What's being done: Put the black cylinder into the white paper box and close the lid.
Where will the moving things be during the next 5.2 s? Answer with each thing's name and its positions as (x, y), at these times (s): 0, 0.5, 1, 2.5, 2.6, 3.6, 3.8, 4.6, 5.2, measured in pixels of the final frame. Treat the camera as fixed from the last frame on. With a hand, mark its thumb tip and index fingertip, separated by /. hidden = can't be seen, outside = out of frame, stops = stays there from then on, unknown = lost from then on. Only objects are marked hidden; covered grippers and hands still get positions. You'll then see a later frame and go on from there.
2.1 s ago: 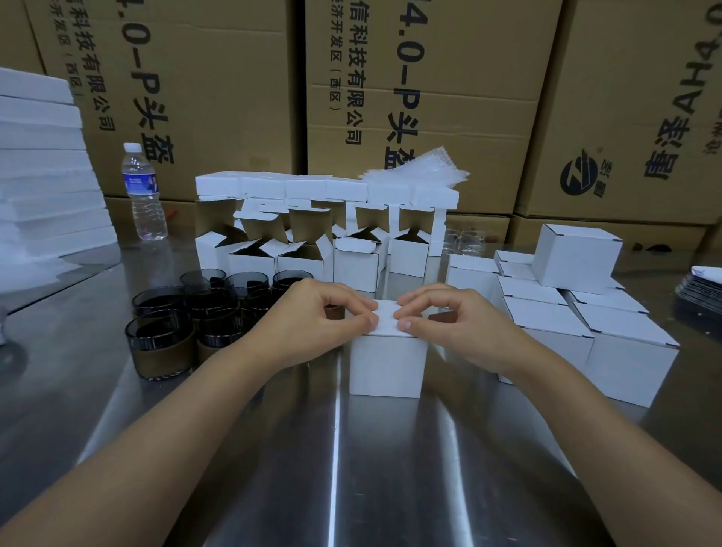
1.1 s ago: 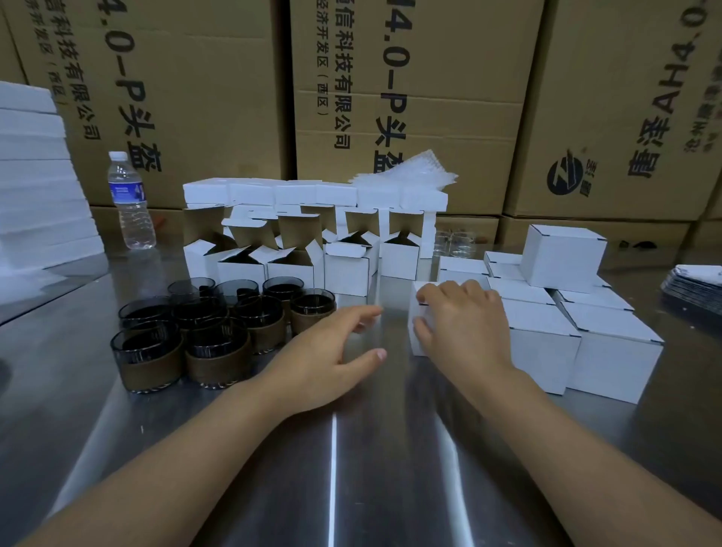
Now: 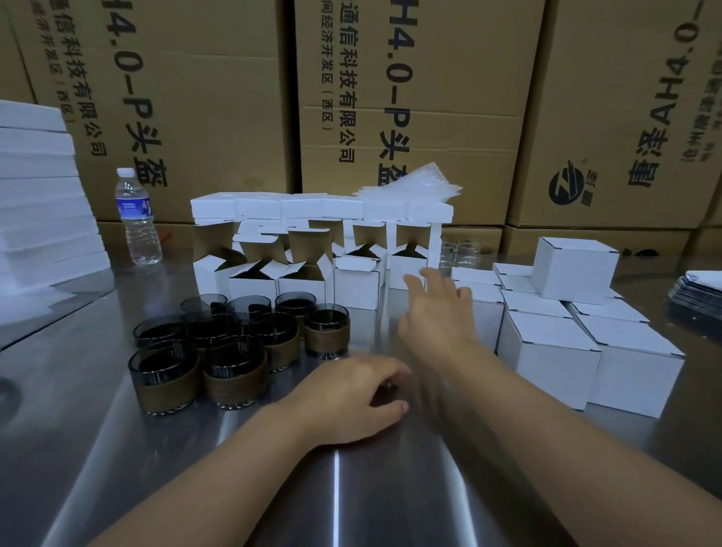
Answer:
white paper box: (305, 281) (305, 281) (311, 280) (390, 351) (392, 354) (400, 360) stops
left hand: (409, 400)/(415, 373) (404, 398)/(409, 384) (392, 391)/(395, 384) (368, 328)/(397, 301) (371, 329)/(399, 313) (334, 319)/(361, 310) (334, 318)/(358, 292) (420, 377)/(350, 301) (362, 314)/(359, 301)
right hand: (409, 309)/(409, 273) (290, 278)/(309, 265) (288, 279)/(328, 269) (401, 335)/(404, 300) (403, 334)/(399, 302) (419, 327)/(429, 305) (421, 326)/(436, 302) (432, 325)/(448, 308) (431, 324)/(431, 326)

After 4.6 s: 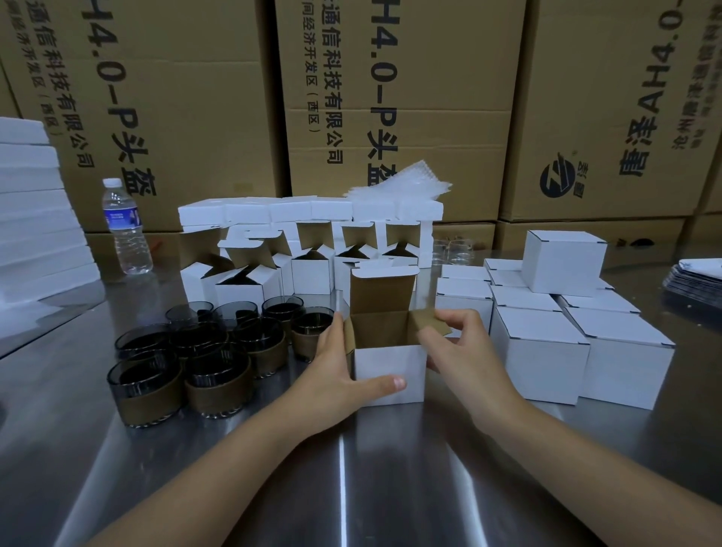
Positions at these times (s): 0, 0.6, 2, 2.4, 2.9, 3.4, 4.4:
white paper box: (387, 360) (387, 360) (388, 378) (387, 377) (390, 377) stops
left hand: (406, 378)/(337, 303) (348, 316)/(346, 303) (403, 364)/(363, 292) (403, 378)/(367, 313) (403, 383)/(367, 314) (407, 383)/(373, 328) (409, 383)/(375, 326)
right hand: (418, 324)/(435, 307) (417, 323)/(419, 325) (410, 332)/(400, 289) (413, 330)/(401, 309) (429, 320)/(415, 327) (411, 329)/(415, 331) (362, 289)/(359, 282)

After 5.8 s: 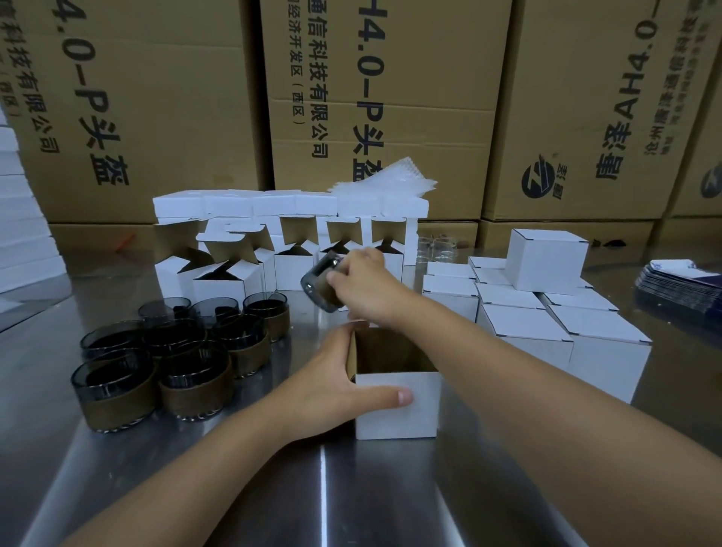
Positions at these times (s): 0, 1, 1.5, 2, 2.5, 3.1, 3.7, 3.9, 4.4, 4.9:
white paper box: (395, 387) (389, 384) (389, 382) (370, 364) stops
black glass cylinder with brown sleeve: (326, 282) (392, 308) (406, 299) (409, 288) (438, 287) (396, 279) (399, 299) (401, 299) (419, 307) (406, 304)
left hand: (413, 397)/(380, 320) (405, 389)/(380, 324) (407, 384)/(377, 324) (388, 365)/(345, 310) (389, 364)/(350, 313) (389, 363)/(353, 314) (387, 362)/(347, 312) (388, 364)/(349, 314) stops
right hand: (331, 274)/(335, 277) (365, 347)/(398, 258) (396, 300)/(422, 241) (429, 259)/(404, 275) (440, 260)/(386, 283) (425, 252)/(389, 269) (426, 255)/(396, 294) (424, 260)/(395, 292) (416, 266)/(409, 296) (419, 264)/(410, 292)

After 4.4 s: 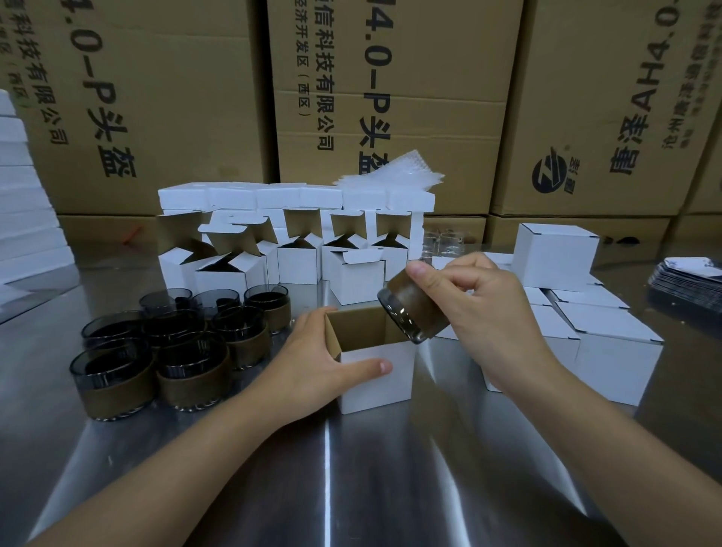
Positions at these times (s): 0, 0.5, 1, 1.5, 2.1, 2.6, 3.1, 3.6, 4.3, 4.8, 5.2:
white paper box: (372, 361) (373, 361) (372, 361) (374, 362) (382, 372) (383, 371) (375, 363) stops
black glass cylinder with brown sleeve: (419, 300) (405, 298) (399, 285) (391, 296) (379, 339) (375, 345) (373, 339) (373, 339) (373, 339) hidden hidden
left hand: (389, 362)/(349, 308) (389, 362)/(350, 307) (388, 361)/(351, 308) (390, 362)/(354, 310) (399, 375)/(364, 307) (401, 376)/(357, 301) (328, 285)/(337, 298) (314, 350)/(335, 335) (352, 325)/(354, 326) (353, 324)/(362, 330) (354, 321)/(356, 307)
right hand: (416, 258)/(409, 290) (419, 256)/(410, 285) (409, 310)/(397, 275) (391, 313)/(383, 286) (382, 337)/(366, 335) (385, 327)/(357, 332) (441, 332)/(425, 295) (425, 355)/(411, 333) (411, 330)/(401, 317) (387, 321)/(383, 330) (389, 324)/(378, 299)

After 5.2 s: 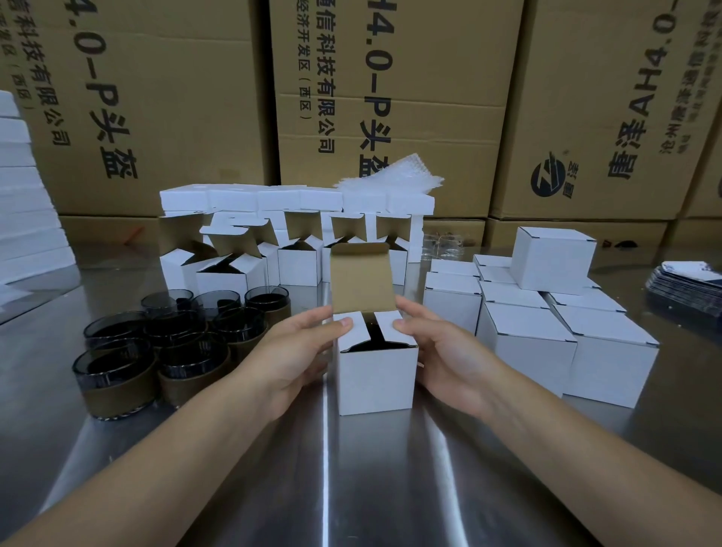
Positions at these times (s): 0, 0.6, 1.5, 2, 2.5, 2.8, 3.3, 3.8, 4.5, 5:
left hand: (354, 323)/(356, 309) (350, 324)/(351, 312) (344, 324)/(371, 333) (380, 377)/(376, 341) (378, 366)/(379, 329) (376, 354)/(377, 321) (370, 347)/(375, 326) (346, 327)/(374, 331) (355, 333)/(377, 337) (364, 319)/(360, 301)
right hand: (389, 326)/(377, 301) (390, 327)/(389, 311) (391, 322)/(380, 321) (380, 386)/(372, 328) (385, 363)/(377, 320) (386, 351)/(377, 313) (390, 343)/(379, 316) (395, 324)/(381, 324) (382, 330)/(383, 338) (352, 342)/(381, 334)

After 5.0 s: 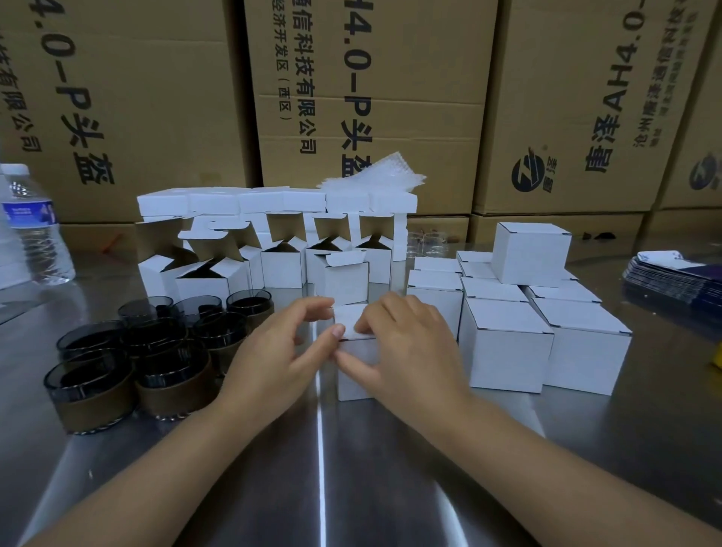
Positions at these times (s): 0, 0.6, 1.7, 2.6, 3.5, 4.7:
white paper box: (363, 353) (432, 330) (441, 308) stops
white paper box: (341, 277) (341, 277) (333, 274) (324, 349) (349, 379) (348, 377)
left hand: (343, 319)/(341, 301) (328, 329)/(345, 319) (347, 365)/(358, 366) (316, 302)/(319, 285) (328, 338)/(350, 295) (353, 373)/(347, 323)
right hand: (334, 343)/(363, 333) (411, 327)/(415, 321) (356, 303)/(349, 264) (385, 288)/(343, 271) (369, 301)/(368, 271) (341, 340)/(344, 314)

